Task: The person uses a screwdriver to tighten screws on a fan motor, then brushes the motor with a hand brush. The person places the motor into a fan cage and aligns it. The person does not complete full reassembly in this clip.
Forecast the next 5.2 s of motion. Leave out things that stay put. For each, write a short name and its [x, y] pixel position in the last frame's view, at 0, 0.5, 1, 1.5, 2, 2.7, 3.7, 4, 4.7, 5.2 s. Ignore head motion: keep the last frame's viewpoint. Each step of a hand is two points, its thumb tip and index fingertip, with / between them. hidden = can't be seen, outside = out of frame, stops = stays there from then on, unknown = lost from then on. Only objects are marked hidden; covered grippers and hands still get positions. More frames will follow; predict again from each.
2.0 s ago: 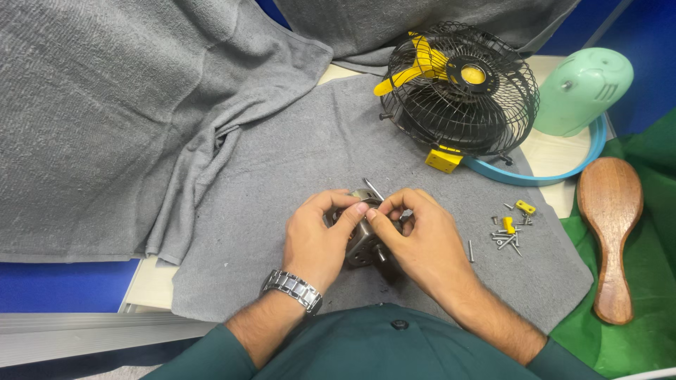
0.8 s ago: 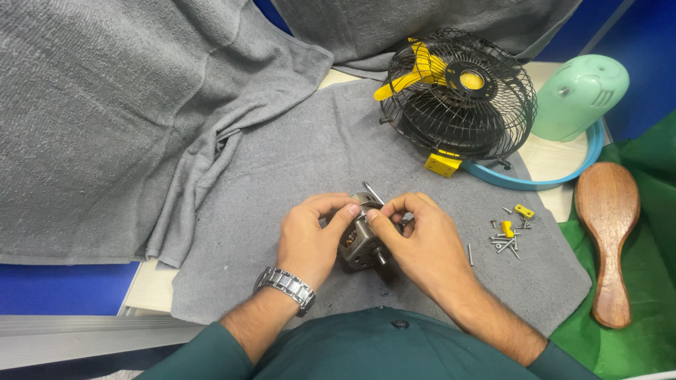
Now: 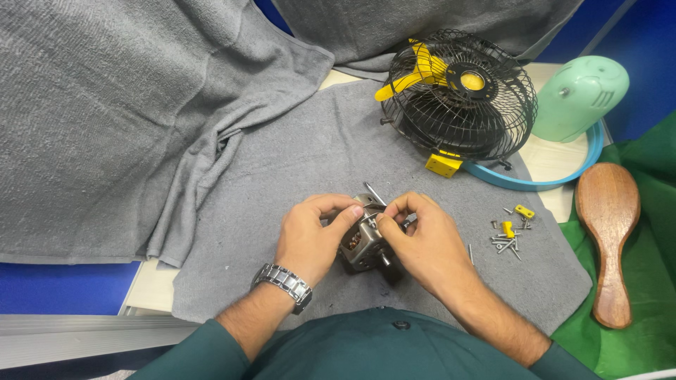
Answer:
right hand: [379, 218]/[389, 222] [378, 218]/[391, 223] [380, 217]/[389, 219] [392, 225]/[390, 218] [389, 225]/[391, 217] stops

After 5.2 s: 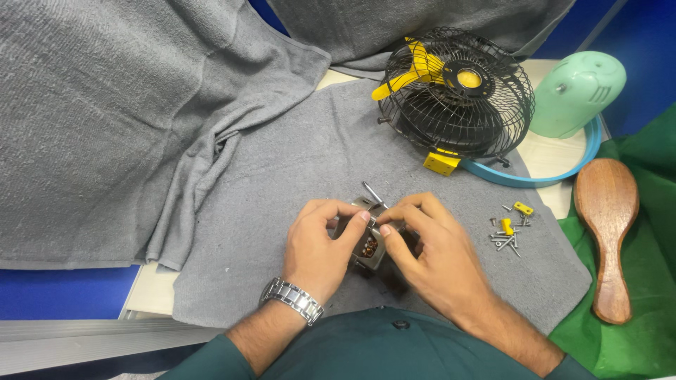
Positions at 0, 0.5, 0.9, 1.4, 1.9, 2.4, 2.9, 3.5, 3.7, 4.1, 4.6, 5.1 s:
right hand: [387, 233]/[385, 221] [386, 232]/[386, 222] [388, 225]/[387, 218] [387, 225]/[386, 217] [385, 229]/[391, 223] [383, 228]/[393, 227] [385, 230]/[396, 228] [385, 230]/[395, 225] [388, 230]/[399, 227] [386, 228]/[394, 222] stops

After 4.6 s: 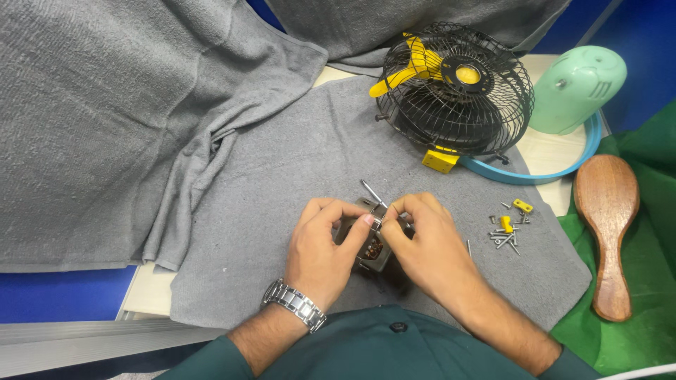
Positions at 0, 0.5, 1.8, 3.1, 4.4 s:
metal fan motor: [374, 243] [372, 242] [367, 241] [383, 230] [353, 223]
black-handled screwdriver: [382, 204] [382, 204] [382, 204] [414, 220] [418, 221]
silver motor screw: [379, 223] [377, 222] [378, 223] [393, 217] hidden
left hand: [369, 218]/[364, 216] [368, 220]/[363, 215] [363, 219]/[357, 216] [384, 260]/[389, 200] [352, 237]/[342, 195]
right hand: [385, 221]/[390, 219] [383, 218]/[389, 217] [377, 225]/[390, 223] [413, 224]/[411, 222] [416, 237]/[424, 225]

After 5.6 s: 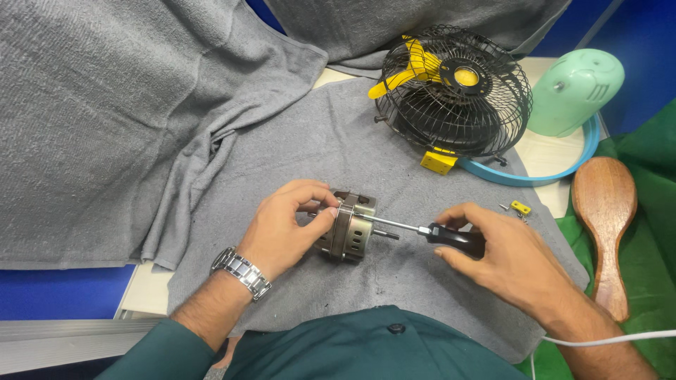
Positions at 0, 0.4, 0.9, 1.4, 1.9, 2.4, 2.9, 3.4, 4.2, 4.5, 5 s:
right hand: [438, 251]/[438, 223] [436, 252]/[436, 229] [436, 250]/[436, 229] [435, 252]/[442, 232] [435, 254]/[441, 232] [436, 256]/[440, 230] [431, 256]/[436, 222] [435, 242]/[436, 223] [439, 250]/[448, 229] [438, 237]/[437, 218] [434, 232]/[444, 242]

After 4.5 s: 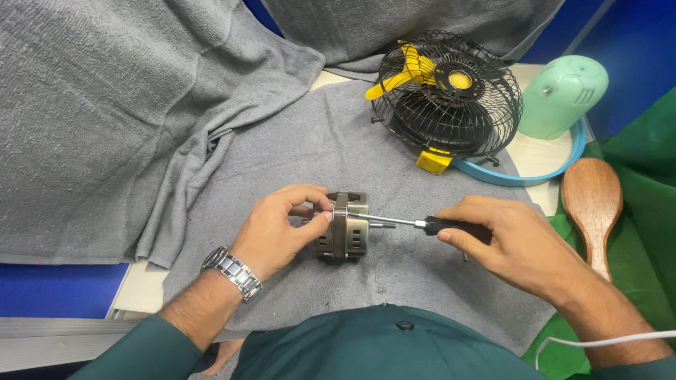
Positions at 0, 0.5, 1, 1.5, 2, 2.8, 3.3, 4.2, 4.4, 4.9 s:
right hand: [437, 235]/[435, 217] [432, 230]/[442, 240] [430, 243]/[436, 226] [432, 246]/[442, 248] [442, 253]/[440, 232] [440, 244]/[433, 219] [436, 234]/[432, 214] [432, 243]/[437, 227] [432, 244]/[437, 228] [428, 243]/[436, 243]

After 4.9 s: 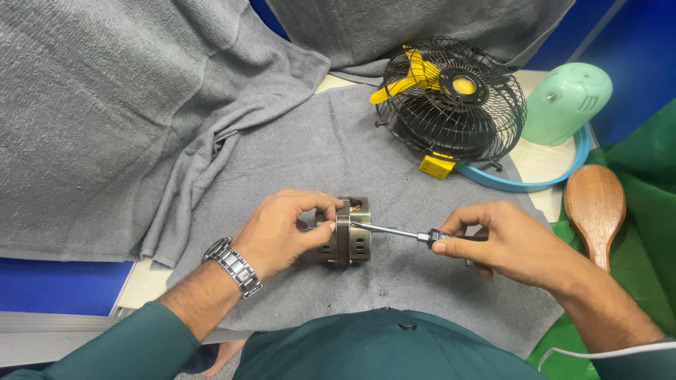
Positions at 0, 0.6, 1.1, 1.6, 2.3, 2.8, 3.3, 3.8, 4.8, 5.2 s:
right hand: [432, 247]/[440, 246] [436, 243]/[437, 214] [445, 236]/[437, 226] [435, 241]/[440, 220] [436, 244]/[438, 221] [439, 246]/[443, 221] [441, 248]/[446, 224] [443, 243]/[450, 219] [438, 244]/[438, 217] [440, 245]/[447, 220]

